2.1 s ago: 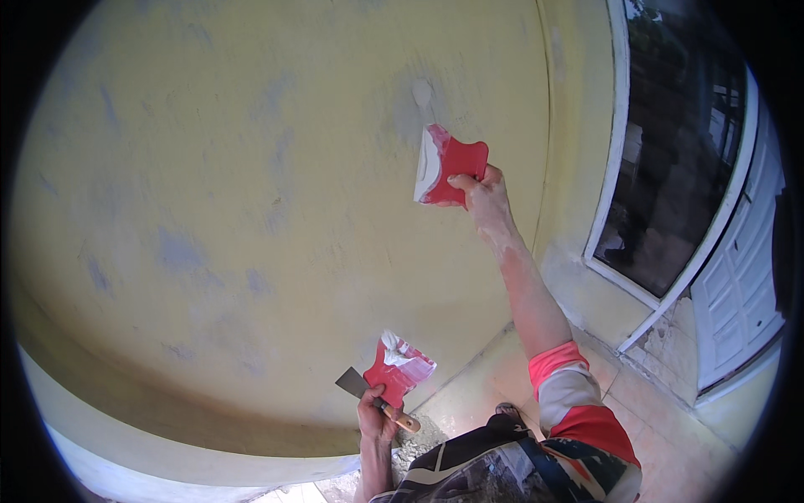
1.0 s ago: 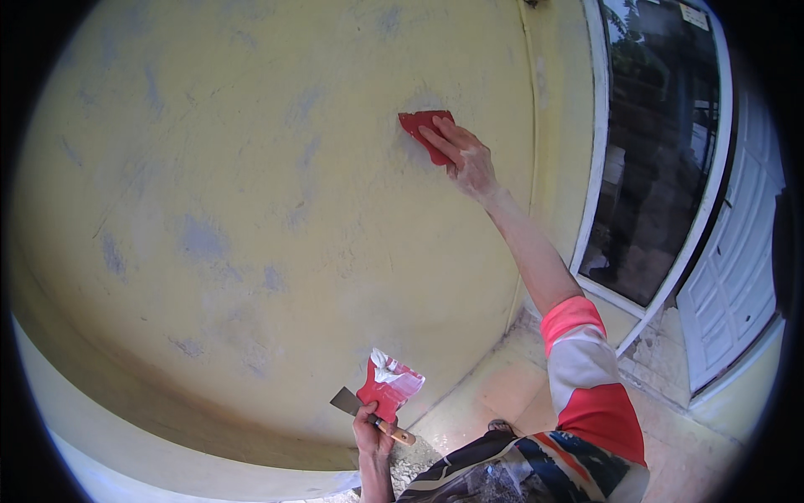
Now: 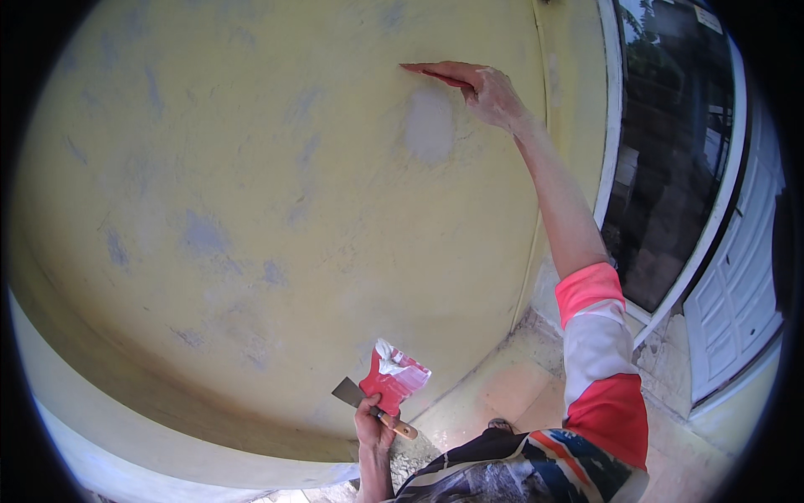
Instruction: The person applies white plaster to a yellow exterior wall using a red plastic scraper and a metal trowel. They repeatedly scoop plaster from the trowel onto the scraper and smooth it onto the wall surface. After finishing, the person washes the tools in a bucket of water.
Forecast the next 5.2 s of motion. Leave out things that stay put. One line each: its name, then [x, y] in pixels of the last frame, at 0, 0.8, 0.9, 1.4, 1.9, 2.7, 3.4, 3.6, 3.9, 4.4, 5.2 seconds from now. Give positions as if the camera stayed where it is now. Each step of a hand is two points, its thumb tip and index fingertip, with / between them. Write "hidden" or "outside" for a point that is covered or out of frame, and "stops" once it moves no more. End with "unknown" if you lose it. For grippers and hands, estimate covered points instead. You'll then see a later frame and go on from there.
red plastic scraper: [437, 73] [468, 220] [454, 254] [454, 285] [435, 340] [465, 394] [421, 404] [417, 401] [414, 397] [413, 379] [414, 336]
red scraper with metal putty knife: [391, 379] [390, 382] [389, 381] [393, 380] [403, 404] [410, 471] [370, 476] [373, 465] [366, 452] [356, 458] [362, 402]
left hand: [373, 395]/[383, 386] [372, 396]/[381, 387] [372, 395]/[380, 387] [374, 390]/[384, 381] [386, 415]/[395, 409] [392, 481]/[399, 471] [353, 477]/[358, 467] [356, 463]/[359, 454] [348, 452]/[357, 441] [339, 458]/[348, 452] [346, 409]/[353, 403]
right hand: [465, 86]/[429, 68] [471, 235]/[469, 215] [467, 261]/[464, 245] [465, 294]/[457, 269] [445, 345]/[439, 341] [466, 389]/[464, 387] [424, 401]/[426, 398] [418, 398]/[420, 395] [411, 393]/[414, 391] [414, 374]/[419, 371] [418, 328]/[421, 323]

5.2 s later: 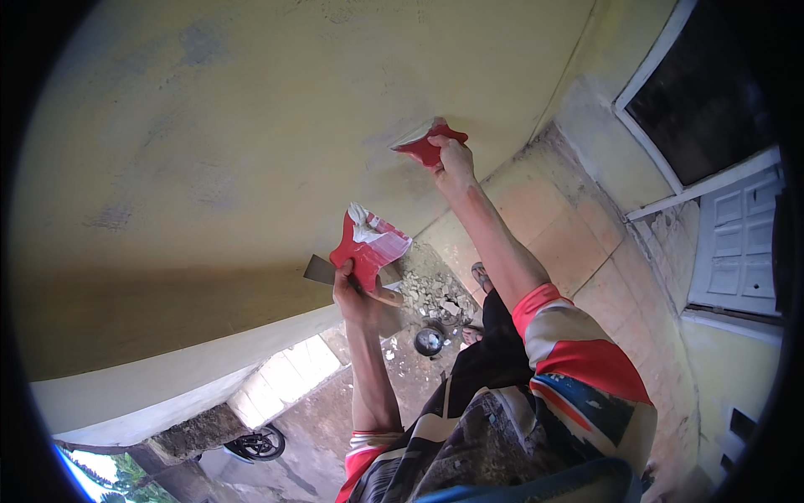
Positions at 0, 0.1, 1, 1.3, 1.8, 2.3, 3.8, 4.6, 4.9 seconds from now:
red plastic scraper: [428, 145] [451, 131] [408, 193] [383, 147] [414, 198] [428, 240] [436, 241] [439, 245] [421, 264]
red scraper with metal putty knife: [366, 249] [367, 246] [402, 258] [412, 242] [407, 252] [412, 263] [417, 266] [411, 271] [398, 276]
left hand: [347, 262]/[355, 251] [346, 256]/[355, 245] [392, 270]/[395, 263] [403, 252]/[407, 246] [401, 263]/[402, 255] [402, 272]/[407, 266] [406, 275]/[411, 269] [403, 280]/[406, 276] [398, 285]/[398, 280]
right hand: [435, 134]/[438, 128] [451, 132]/[452, 126] [418, 200]/[403, 188] [401, 152]/[373, 149] [423, 207]/[415, 194] [434, 244]/[428, 236] [438, 243]/[430, 239] [444, 250]/[439, 241] [429, 260]/[421, 260]

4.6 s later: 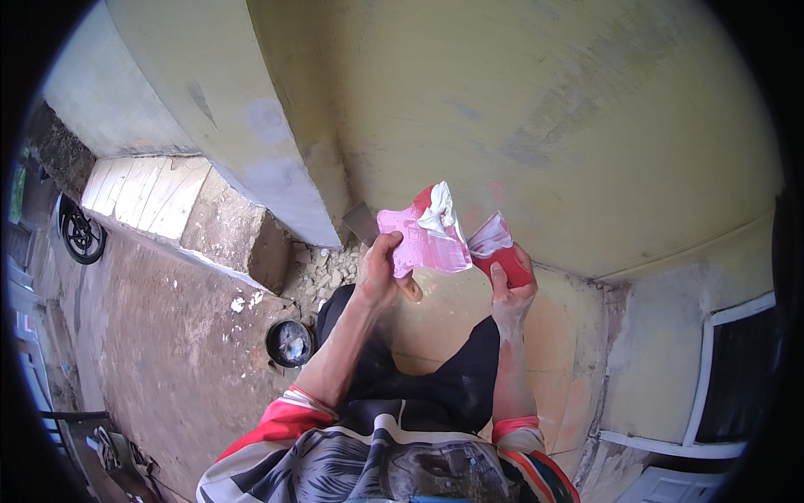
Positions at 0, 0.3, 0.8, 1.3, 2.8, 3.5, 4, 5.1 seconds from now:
red plastic scraper: [499, 250] [465, 236] [391, 258] [361, 200] [351, 191] [349, 177] [372, 205] [329, 158]
red scraper with metal putty knife: [421, 235] [391, 220] [357, 244] [289, 258] [256, 263] [320, 226] [322, 214] [292, 213]
left hand: [395, 231]/[404, 233] [377, 231]/[383, 227] [346, 255]/[349, 249] [269, 278]/[279, 268] [239, 287]/[249, 285] [299, 235]/[307, 237] [313, 219]/[317, 213] [286, 231]/[287, 218]
right hand: [497, 264]/[504, 246] [483, 247]/[476, 230] [407, 257]/[396, 247] [363, 206]/[365, 195] [350, 201]/[353, 183] [349, 181]/[349, 162] [386, 214]/[377, 199] [334, 172]/[337, 147]

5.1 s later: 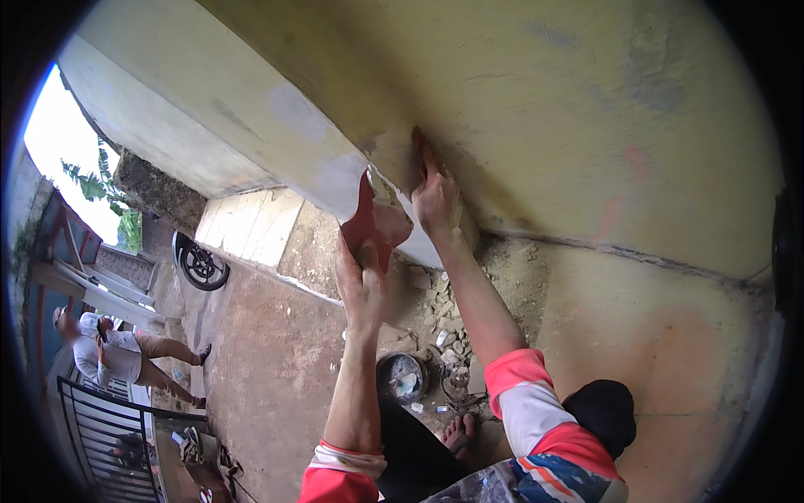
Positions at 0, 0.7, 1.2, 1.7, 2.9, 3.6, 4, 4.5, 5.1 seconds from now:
red plastic scraper: [421, 153] [432, 145] [428, 145] [522, 224] [483, 225] [473, 213] [490, 208] [472, 239] [467, 212]
red scraper with metal putty knife: [374, 223] [398, 212] [391, 217] [395, 220] [415, 211] [420, 218] [426, 214] [412, 218] [391, 222]
left hand: [368, 244]/[369, 229] [390, 236]/[388, 217] [380, 236]/[385, 222] [382, 235]/[390, 230] [399, 226]/[398, 222] [403, 232]/[406, 230] [414, 230]/[417, 219] [404, 233]/[405, 220] [378, 240]/[385, 233]
right hand: [432, 171]/[428, 139] [442, 163]/[435, 147] [436, 163]/[428, 144] [517, 229]/[518, 215] [483, 232]/[479, 214] [479, 227]/[476, 208] [507, 225]/[494, 197] [488, 250]/[474, 224] [472, 220]/[474, 193]

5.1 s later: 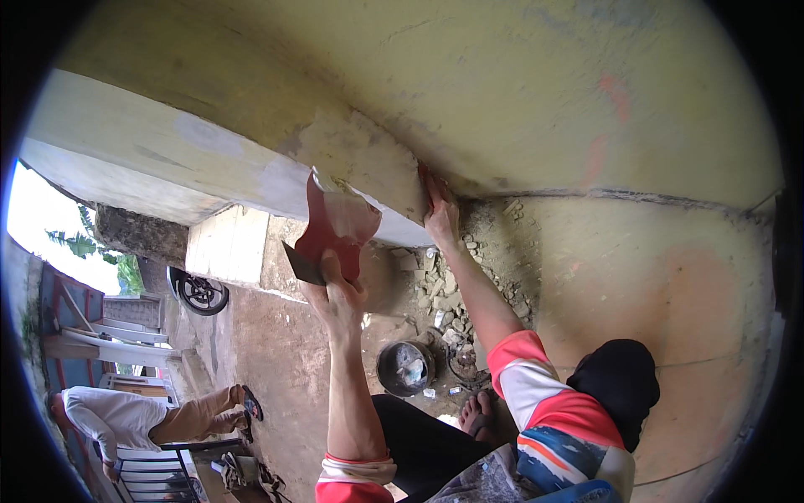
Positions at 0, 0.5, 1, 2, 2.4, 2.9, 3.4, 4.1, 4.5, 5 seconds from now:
red plastic scraper: [428, 189] [445, 198] [452, 209] [448, 172] [411, 226] [434, 230] [456, 202] [445, 203] [459, 208] [403, 225]
red scraper with metal putty knife: [335, 228] [348, 225] [338, 228] [371, 209] [359, 210] [346, 215] [336, 223] [335, 232] [355, 224] [369, 221]
left hand: [325, 252]/[332, 241] [338, 248]/[342, 238] [324, 257]/[333, 247] [360, 233]/[368, 220] [359, 231]/[359, 214] [345, 235]/[350, 221] [322, 254]/[320, 242] [323, 261]/[322, 248] [342, 249]/[349, 242] [366, 244]/[362, 220]
right hand: [436, 196]/[431, 168] [449, 202]/[442, 184] [452, 213]/[443, 196] [474, 182]/[442, 158] [432, 222]/[399, 206] [455, 229]/[433, 210] [454, 213]/[451, 191] [446, 213]/[441, 193] [465, 222]/[455, 205] [423, 230]/[398, 214]

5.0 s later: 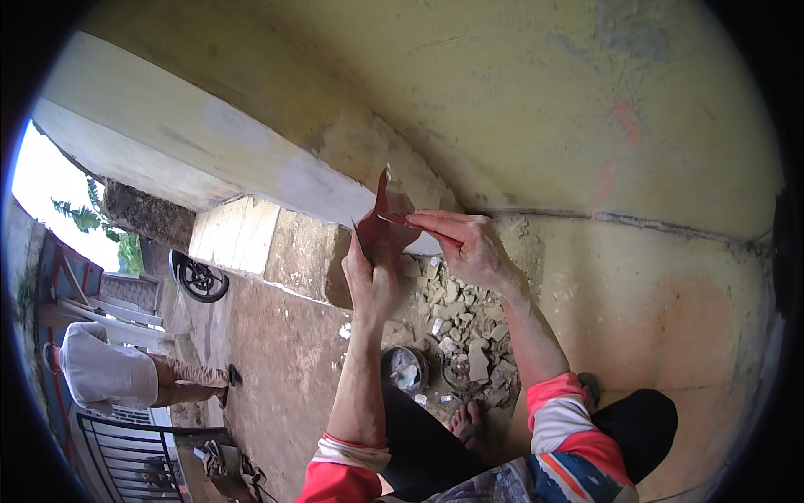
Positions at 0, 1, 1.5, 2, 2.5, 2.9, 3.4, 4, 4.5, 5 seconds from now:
red plastic scraper: [417, 226] [453, 216] [479, 217] [471, 215] [442, 190] [472, 194] [404, 194] [482, 199] [383, 130] [399, 132]
red scraper with metal putty knife: [384, 220] [325, 248] [349, 223] [324, 241] [327, 240] [346, 229] [388, 223] [327, 236] [313, 250] [314, 236]
left hand: [379, 241]/[377, 219] [307, 272]/[302, 259] [327, 248]/[330, 236] [302, 267]/[296, 256] [310, 270]/[306, 257] [331, 256]/[335, 244] [377, 248]/[372, 219] [315, 262]/[314, 248] [301, 282]/[303, 266] [298, 270]/[307, 260]
right hand: [436, 234]/[414, 216] [458, 227]/[458, 204] [481, 224]/[475, 212] [471, 219]/[465, 205] [440, 200]/[438, 173] [472, 211]/[463, 185] [438, 208]/[408, 184] [485, 211]/[485, 186] [390, 146]/[377, 112] [410, 139]/[397, 120]

